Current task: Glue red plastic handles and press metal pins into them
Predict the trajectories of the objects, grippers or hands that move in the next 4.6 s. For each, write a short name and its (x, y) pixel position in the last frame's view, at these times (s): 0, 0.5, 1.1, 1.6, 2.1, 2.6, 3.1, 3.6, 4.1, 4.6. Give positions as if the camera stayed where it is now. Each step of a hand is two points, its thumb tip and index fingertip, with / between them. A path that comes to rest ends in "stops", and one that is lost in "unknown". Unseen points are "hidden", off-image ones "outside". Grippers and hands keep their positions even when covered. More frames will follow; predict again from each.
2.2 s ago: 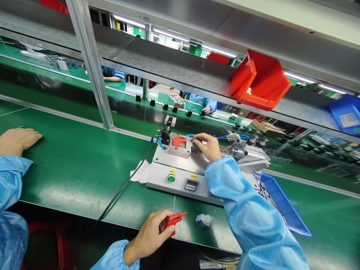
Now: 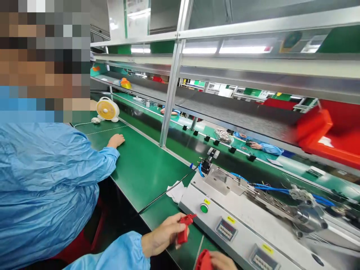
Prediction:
red plastic handle: (201, 225) (188, 262) (235, 185) outside (193, 266) (191, 255) (195, 257) (195, 257) (200, 229) (201, 219)
red plastic handle: (184, 227) (185, 213) (195, 224) (224, 176) (223, 178) (223, 177) (216, 175) stops
left hand: (188, 225)/(189, 224) (192, 216)/(190, 207) (198, 238)/(195, 225) (208, 223)/(206, 207) (216, 179)/(219, 173) (222, 193)/(218, 177) (202, 210)/(203, 205) (193, 218)/(191, 215) (203, 225)/(206, 232) (201, 213)/(209, 220)

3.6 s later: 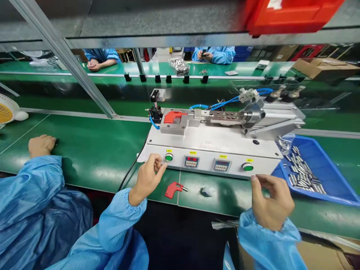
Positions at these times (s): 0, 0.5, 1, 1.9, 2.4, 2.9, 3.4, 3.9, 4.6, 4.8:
red plastic handle: (173, 189) (161, 179) (153, 174) (177, 196) (171, 187) (164, 179) (166, 178) (166, 183) (166, 186) (167, 186)
white wiping cloth: (142, 155) (142, 155) (142, 155) (142, 155) (144, 150) (149, 177) (154, 176) (154, 184) (157, 186) (157, 186)
left hand: (165, 165)/(164, 163) (162, 174)/(175, 172) (153, 168)/(169, 165) (176, 198)/(181, 198) (144, 156)/(148, 154) (148, 168)/(153, 170) (157, 180)/(159, 171) (155, 180)/(158, 173) (155, 182)/(157, 177) (154, 183)/(158, 175)
right hand: (250, 174)/(251, 177) (218, 196)/(216, 195) (216, 194)/(215, 192) (175, 200)/(177, 194) unknown

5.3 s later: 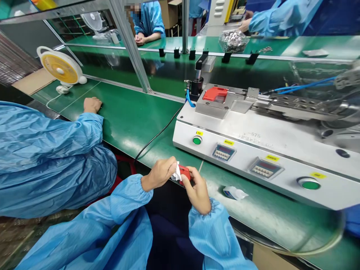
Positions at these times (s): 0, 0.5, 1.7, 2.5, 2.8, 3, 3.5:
red plastic handle: (184, 174) (188, 178) hidden (190, 203) (200, 199) (202, 198) (196, 199)
white wiping cloth: (177, 173) (177, 179) (168, 209) (175, 198) (172, 154) stops
left hand: (176, 161)/(171, 170) (179, 159)/(175, 172) (185, 181)/(173, 192) (182, 172)/(173, 187) (169, 153)/(170, 145) (169, 164)/(171, 156) (186, 184)/(195, 179)
right hand: (180, 174)/(179, 170) (184, 176)/(184, 173) (190, 197)/(179, 192) (184, 197)/(181, 198) (200, 186)/(193, 187) (204, 183)/(195, 187) (196, 179)/(186, 191)

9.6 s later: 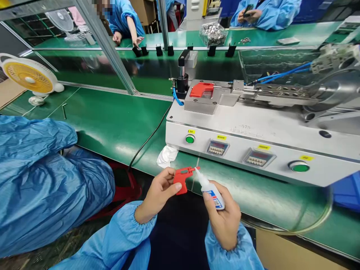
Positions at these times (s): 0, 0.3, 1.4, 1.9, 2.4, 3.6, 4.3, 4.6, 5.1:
red plastic handle: (201, 89) (201, 89) (201, 89) (201, 89) (201, 89) (224, 36) hidden hidden (273, 189)
red plastic handle: (182, 178) (183, 180) (182, 176) (151, 150) (155, 146) (157, 146) (159, 147) (158, 147) (180, 177)
small white glue bottle: (211, 193) (213, 193) (207, 188) (218, 185) stops
left hand: (183, 182)/(180, 179) (184, 182)/(181, 179) (184, 182)/(180, 178) (150, 147)/(153, 145) (155, 145)/(157, 141) (160, 145)/(160, 140) (161, 147)/(161, 142) (161, 145)/(160, 140) (178, 177)/(181, 171)
right hand: (205, 189)/(204, 183) (204, 189)/(203, 183) (208, 184)/(203, 197) (214, 184)/(213, 176) (260, 158)/(255, 149) (228, 42)/(224, 46) unknown

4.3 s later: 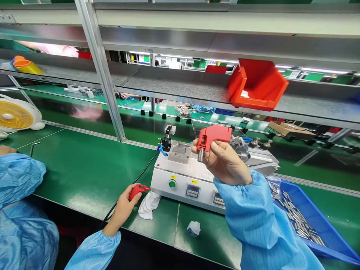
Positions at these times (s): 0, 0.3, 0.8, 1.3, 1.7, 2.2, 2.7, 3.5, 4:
red plastic handle: (214, 137) (212, 141) (214, 208) (214, 221) (229, 235) (240, 243) (227, 238) (223, 234) (222, 232)
red plastic handle: (137, 191) (136, 190) (157, 225) (159, 221) stops
white wiping cloth: (149, 205) (149, 205) (149, 205) (147, 199) (178, 149) (193, 145) (187, 141) (192, 146) (190, 145)
left hand: (140, 191)/(139, 185) (141, 188)/(138, 184) (155, 225)/(158, 217) (144, 199)/(144, 199) (170, 148)/(172, 147) (185, 145)/(182, 147) (181, 139)/(178, 139) (186, 146)/(183, 147) (185, 144)/(183, 148)
right hand: (209, 139)/(196, 143) (207, 146)/(196, 146) (202, 207)/(207, 193) (201, 218)/(209, 203) (217, 228)/(219, 216) (228, 234)/(228, 223) (221, 229)/(218, 221) (216, 227)/(214, 220) (213, 224)/(213, 217)

